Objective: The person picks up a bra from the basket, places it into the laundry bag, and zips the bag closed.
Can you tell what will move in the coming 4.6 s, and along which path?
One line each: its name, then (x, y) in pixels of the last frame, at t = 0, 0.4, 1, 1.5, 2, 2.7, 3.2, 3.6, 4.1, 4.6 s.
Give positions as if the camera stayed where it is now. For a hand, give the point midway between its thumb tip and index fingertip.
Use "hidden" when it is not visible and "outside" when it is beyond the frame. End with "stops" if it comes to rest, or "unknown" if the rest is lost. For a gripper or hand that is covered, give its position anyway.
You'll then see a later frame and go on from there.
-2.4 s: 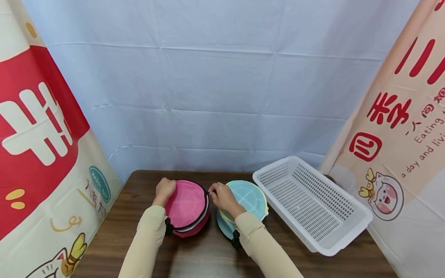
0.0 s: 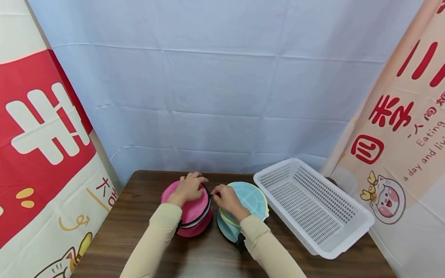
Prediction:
left hand: (211, 186) (211, 188) (209, 187) (205, 186) (198, 184) (189, 181) (183, 181) (183, 182) (187, 181) (199, 180)

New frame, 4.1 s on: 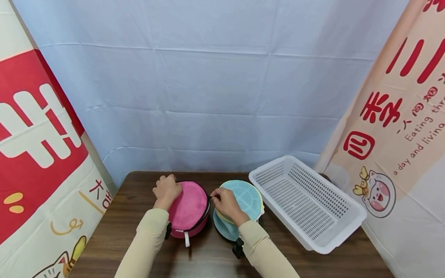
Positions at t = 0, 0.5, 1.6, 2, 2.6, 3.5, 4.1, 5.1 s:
left hand: (182, 181) (194, 180) (210, 192) (209, 192) (203, 189) (196, 184) (188, 183) (192, 183)

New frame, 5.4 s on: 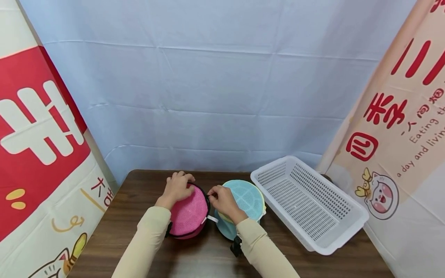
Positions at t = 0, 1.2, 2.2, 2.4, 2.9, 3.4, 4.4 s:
left hand: (199, 184) (204, 190) (198, 188) (197, 187) (192, 184) (189, 181) unknown

